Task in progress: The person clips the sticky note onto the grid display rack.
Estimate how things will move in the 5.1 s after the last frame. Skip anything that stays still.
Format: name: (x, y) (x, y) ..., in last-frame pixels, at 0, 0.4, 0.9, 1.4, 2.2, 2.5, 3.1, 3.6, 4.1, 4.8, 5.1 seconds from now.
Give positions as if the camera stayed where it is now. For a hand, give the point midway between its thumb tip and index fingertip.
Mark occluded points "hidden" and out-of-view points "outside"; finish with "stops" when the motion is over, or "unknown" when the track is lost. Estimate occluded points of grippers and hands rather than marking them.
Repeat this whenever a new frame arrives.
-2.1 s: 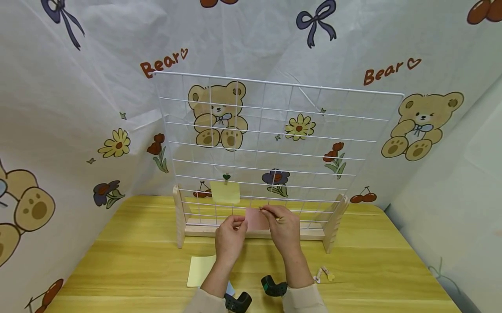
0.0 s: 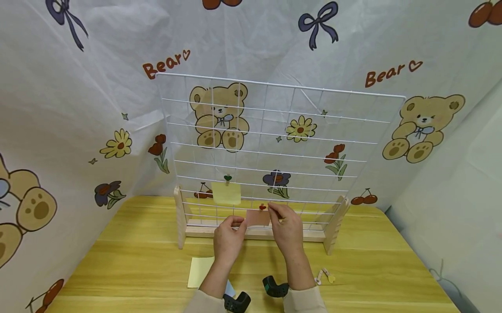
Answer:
left hand: (249, 222) (249, 222) (253, 222) (257, 224) (255, 229) (249, 234) (206, 247) (194, 265) (197, 265) (198, 270) (199, 269)
right hand: (271, 207) (274, 209) (281, 218) (291, 228) (323, 249) (333, 258) (337, 270) (340, 276) (340, 276) (338, 278) (337, 279)

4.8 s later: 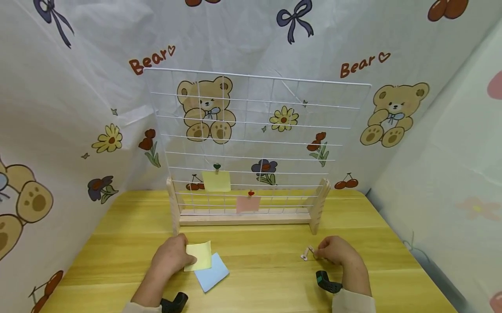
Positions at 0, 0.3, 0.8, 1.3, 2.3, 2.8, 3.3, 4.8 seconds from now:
yellow sticky note: (198, 256) (198, 257) (199, 256) (200, 255) (202, 255) (205, 247) (204, 235) (215, 232)
left hand: (193, 255) (194, 254) (196, 251) (197, 253) (197, 250) (199, 248) (197, 237) (206, 231)
right hand: (321, 254) (320, 255) (320, 254) (319, 255) (320, 255) (321, 257) (321, 257) (324, 242)

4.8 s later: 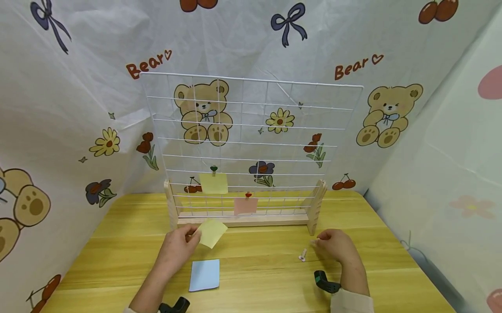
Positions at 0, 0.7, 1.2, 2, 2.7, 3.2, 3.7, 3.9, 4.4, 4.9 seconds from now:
yellow sticky note: (211, 233) (229, 218) (237, 204) (246, 186) stops
wooden clip with yellow heart: (313, 243) (311, 237) (303, 233) (289, 208) (271, 187) (262, 177) (255, 175) (253, 174) stops
left hand: (203, 233) (221, 223) (229, 211) (238, 191) stops
right hand: (321, 242) (316, 237) (308, 230) (295, 205) (276, 187) (267, 176) (260, 173) (258, 172) (255, 170) (252, 171)

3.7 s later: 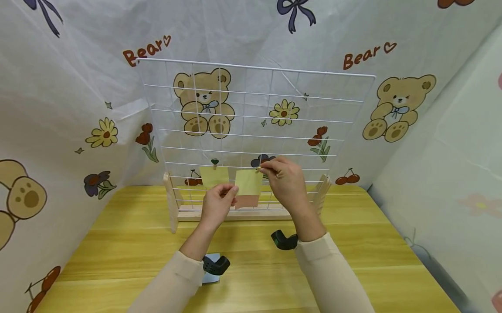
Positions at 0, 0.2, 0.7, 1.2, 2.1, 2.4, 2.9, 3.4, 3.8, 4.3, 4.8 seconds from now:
left hand: (240, 188) (241, 188) (242, 185) (242, 185) (237, 195) (237, 197) (236, 201) (231, 209) (224, 224) (216, 240) (202, 264)
right hand: (263, 168) (261, 167) (258, 165) (255, 166) (258, 166) (260, 173) (259, 192) (260, 214) (271, 226) (293, 225) (312, 247)

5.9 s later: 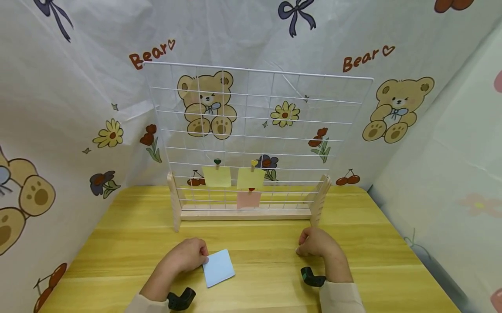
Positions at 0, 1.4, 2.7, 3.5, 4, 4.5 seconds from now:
blue sticky note: (218, 268) (221, 267) (223, 263) (226, 251) (230, 243) (234, 227)
wooden clip with pale pink heart: (299, 250) (299, 244) (298, 246) (297, 243) stops
left hand: (208, 261) (211, 259) (213, 255) (216, 247) (218, 240) (222, 228)
right hand: (303, 250) (302, 248) (302, 247) (301, 244) (300, 241) (298, 238)

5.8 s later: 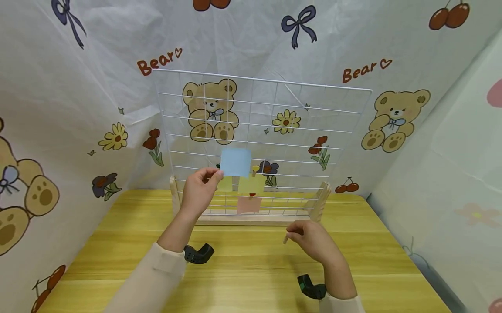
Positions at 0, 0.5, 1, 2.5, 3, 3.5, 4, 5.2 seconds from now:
wooden clip with pale pink heart: (286, 238) (276, 212) (263, 178) (242, 141) stops
left hand: (225, 173) (228, 167) (228, 167) (228, 165) (228, 164) (229, 164) (227, 166) (219, 182)
right hand: (290, 236) (281, 210) (272, 178) (247, 137) (245, 137) (244, 137) (243, 134) (260, 158)

